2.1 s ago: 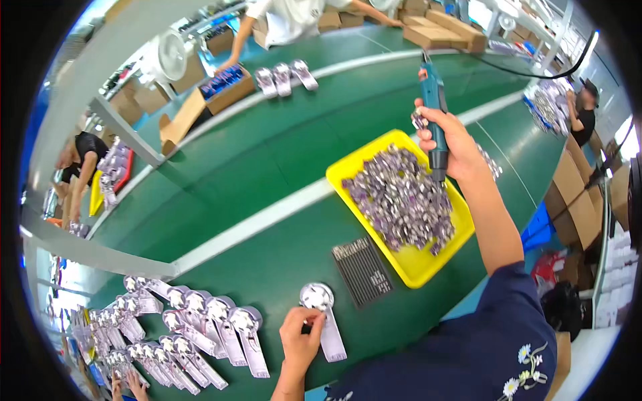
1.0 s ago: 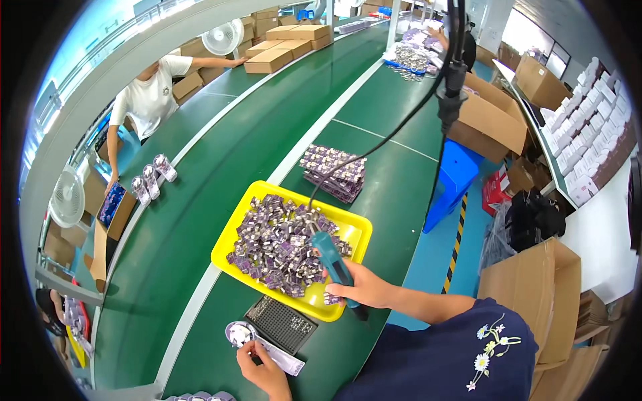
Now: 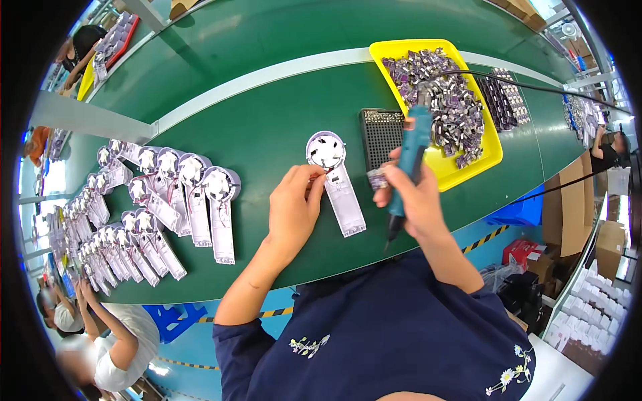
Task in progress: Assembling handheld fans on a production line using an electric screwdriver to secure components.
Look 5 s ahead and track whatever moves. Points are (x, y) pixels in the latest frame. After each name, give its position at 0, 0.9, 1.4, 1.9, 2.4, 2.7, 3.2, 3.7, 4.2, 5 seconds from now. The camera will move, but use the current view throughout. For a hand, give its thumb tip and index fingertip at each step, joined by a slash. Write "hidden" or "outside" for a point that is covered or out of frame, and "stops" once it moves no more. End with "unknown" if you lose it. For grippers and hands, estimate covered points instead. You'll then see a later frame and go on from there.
teal electric screwdriver: (410, 160) (434, 167) (420, 196) (414, 200) (393, 163) (356, 161) (351, 164) (349, 164) (346, 168) (407, 133)
lilac handheld fan body: (335, 180) (329, 169) (329, 169) (329, 169) (334, 181) stops
small purple circuit board: (378, 178) (401, 176) (386, 217) (380, 221) (362, 188) (336, 181) stops
left hand: (322, 180)/(321, 174) (434, 195)/(435, 145) (383, 221)/(386, 211) (386, 228)/(392, 221) (324, 185)/(333, 167) (324, 187)/(326, 171) (320, 182)/(318, 176) (317, 181)/(322, 172) (316, 184)/(325, 174) (336, 192)/(330, 178)
right hand: (390, 167)/(393, 154) (410, 172)/(413, 163) (399, 210)/(409, 195) (388, 224)/(394, 202) (366, 188)/(373, 159) (344, 187)/(352, 171) (342, 188)/(350, 168) (344, 188)/(351, 163) (344, 188)/(349, 164) (405, 165)/(396, 127)

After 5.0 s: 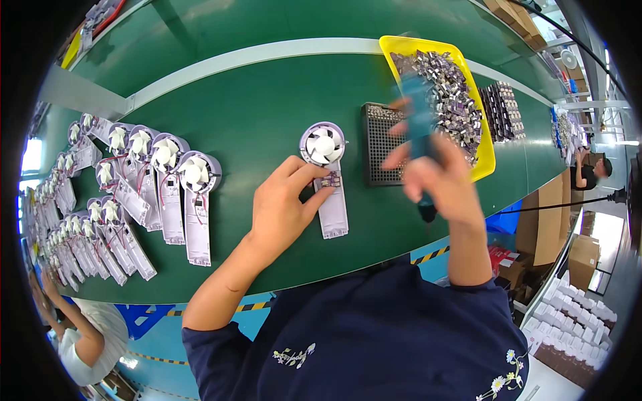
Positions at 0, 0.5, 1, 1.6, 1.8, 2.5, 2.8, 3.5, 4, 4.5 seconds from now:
teal electric screwdriver: (420, 135) (511, 166) (501, 153) (501, 170) (516, 187) (460, 226) (469, 197) (408, 182) (390, 170) (396, 159)
lilac handheld fan body: (328, 178) (327, 179) (326, 179) (346, 178) (348, 175) (348, 181) (347, 174) (348, 176) (348, 188) (344, 173)
small purple circuit board: (330, 180) (324, 182) (323, 184) (345, 183) (350, 180) (352, 182) (351, 176) (346, 174) (351, 189) (348, 174)
left hand: (327, 190)/(322, 174) (321, 192)/(319, 176) (320, 195)/(317, 177) (343, 196)/(340, 178) (346, 192)/(343, 173) (347, 193)/(345, 175) (352, 185)/(347, 169) (343, 182)/(344, 167) (339, 194)/(345, 176) (335, 182)/(339, 162)
right hand: (417, 171)/(406, 127) (522, 216)/(496, 138) (516, 202)/(483, 129) (514, 221)/(496, 142) (532, 245)/(522, 158) (462, 281)/(440, 196) (469, 256)/(438, 173) (383, 204)/(389, 185) (359, 205)/(366, 179) (359, 191)/(367, 168)

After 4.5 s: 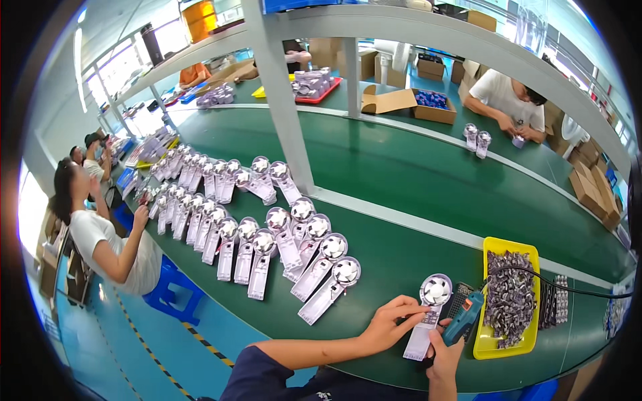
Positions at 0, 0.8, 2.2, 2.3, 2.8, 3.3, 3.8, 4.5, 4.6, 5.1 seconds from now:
teal electric screwdriver: (461, 320) (475, 377) (483, 377) (486, 372) (482, 373) (510, 348) (519, 254) (513, 247) (511, 249) (455, 297)
lilac handheld fan body: (427, 316) (440, 196) (458, 135) stops
lilac handheld fan body: (330, 290) (330, 290) (330, 290) (330, 290) (326, 285) (350, 290) (394, 309) (398, 314) (401, 318) (408, 317)
small purple circuit board: (429, 317) (441, 196) hidden hidden hidden hidden hidden hidden hidden hidden
left hand: (420, 319)/(428, 308) (436, 193)/(438, 188) (438, 246)/(440, 242) (422, 297)/(427, 288) (328, 302)/(326, 279) (350, 293)/(354, 290) (394, 309)/(398, 305) (393, 309)/(396, 307) (395, 316)/(399, 315) (401, 313)/(400, 311)
right hand: (429, 333)/(440, 321) (453, 380)/(453, 378) (481, 388)/(467, 370) (487, 382)/(471, 363) (489, 379)/(474, 363) (493, 352)/(496, 344) (514, 273)/(518, 259) (508, 265)/(513, 257) (505, 267)/(511, 258) (449, 313)/(461, 294)

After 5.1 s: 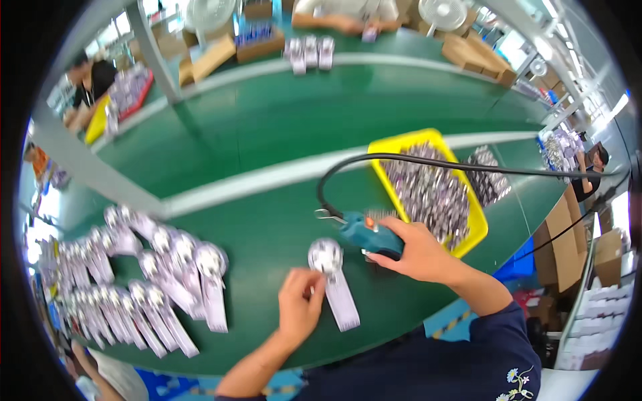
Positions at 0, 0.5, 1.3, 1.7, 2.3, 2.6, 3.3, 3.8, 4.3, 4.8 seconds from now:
teal electric screwdriver: (371, 237) (340, 271) (348, 268) (347, 269) (346, 271) (347, 270) (478, 251) (485, 236) (480, 237) (493, 234)
lilac handheld fan body: (334, 282) (315, 291) (304, 303) (298, 300) (289, 300) (288, 306) (334, 286) (344, 268) (357, 260) (363, 260)
small purple circuit board: (368, 257) (356, 267) (337, 281) (338, 282) (337, 284) (338, 285) (339, 281) (335, 282) (347, 275) (349, 273)
left hand: (324, 281)/(321, 280) (325, 282)/(324, 274) (327, 278)/(327, 271) (328, 279)/(325, 271) (325, 280)/(324, 274) (330, 286)/(329, 279) (334, 290)/(330, 276) (332, 293)/(326, 277) (344, 286)/(338, 271) (346, 284)/(344, 269)
right hand: (375, 258)/(376, 230) (348, 289)/(340, 259) (349, 285)/(345, 262) (345, 285)/(344, 264) (350, 285)/(344, 264) (351, 286)/(344, 263) (517, 285)/(491, 205) (516, 270)/(486, 208) (506, 276)/(475, 211) (525, 269)/(499, 207)

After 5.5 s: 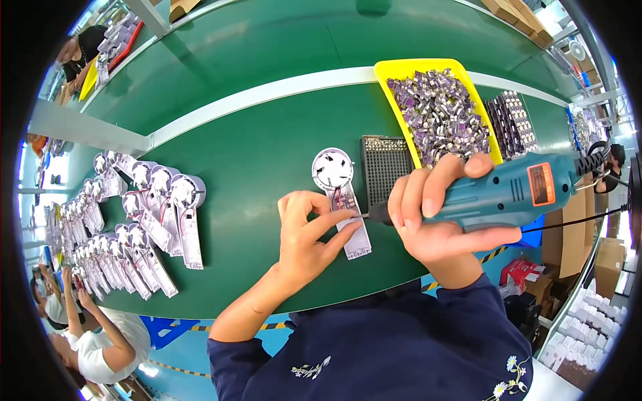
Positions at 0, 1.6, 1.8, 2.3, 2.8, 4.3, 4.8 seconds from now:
teal electric screwdriver: (481, 196) (442, 234) (443, 240) (477, 210) (399, 221) (481, 245) (478, 249)
lilac handheld fan body: (342, 200) (340, 207) (344, 206) (335, 211) (374, 234) outside outside
small purple circuit board: (345, 204) (349, 207) (350, 206) (335, 205) (363, 228) outside outside
left hand: (350, 226)/(347, 211) (344, 220)/(344, 207) (342, 218)/(346, 206) (333, 211)/(332, 202) (357, 236)/(359, 232) outside outside
right hand: (524, 255)/(475, 158) (454, 294)/(415, 206) (431, 298)/(398, 216) (463, 260)/(452, 178) (376, 237)/(375, 213) (459, 249)/(458, 241) (465, 251)/(464, 238)

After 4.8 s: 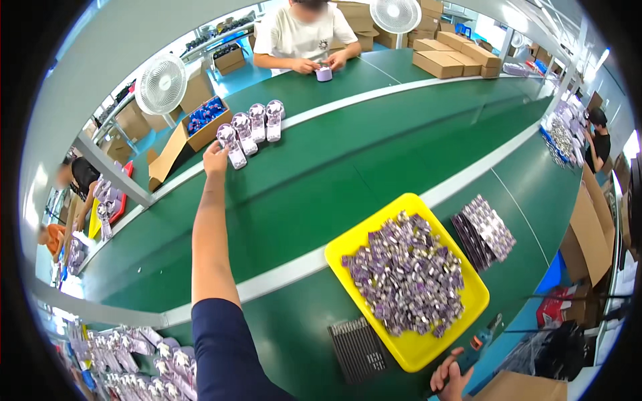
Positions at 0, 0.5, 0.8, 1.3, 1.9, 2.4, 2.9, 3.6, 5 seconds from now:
teal electric screwdriver: (468, 356) (462, 348) (458, 345) (455, 352) (433, 289) (377, 282) (420, 266) (404, 348) (373, 377)
lilac handheld fan body: (209, 378) (209, 378) (209, 378) (224, 377) (274, 395) (285, 391) (311, 392) (305, 397) (313, 392)
lilac handheld fan body: (189, 369) (189, 369) (189, 369) (204, 366) (247, 382) (243, 388) stops
lilac handheld fan body: (169, 352) (169, 352) (169, 352) (182, 348) (220, 364) stops
lilac handheld fan body: (174, 377) (174, 377) (174, 377) (178, 373) (215, 391) (225, 397) stops
small purple circuit board: hidden hidden hidden hidden hidden hidden (405, 285) (377, 366) (347, 391)
left hand: (227, 147)/(220, 142) (286, 338)/(285, 324) (210, 374)/(182, 367) (209, 350)/(186, 337) (258, 382)/(230, 366) (302, 400)/(289, 384) (321, 393)/(304, 373) (377, 378)/(367, 359) (319, 391)/(321, 386)
right hand: (453, 364)/(454, 349) (474, 345)/(452, 330) (471, 342)/(452, 327) (465, 351)/(448, 336) (423, 314)/(429, 289) (386, 299)/(387, 274) (398, 291)/(408, 274) (385, 359)/(384, 342) (351, 393)/(354, 371)

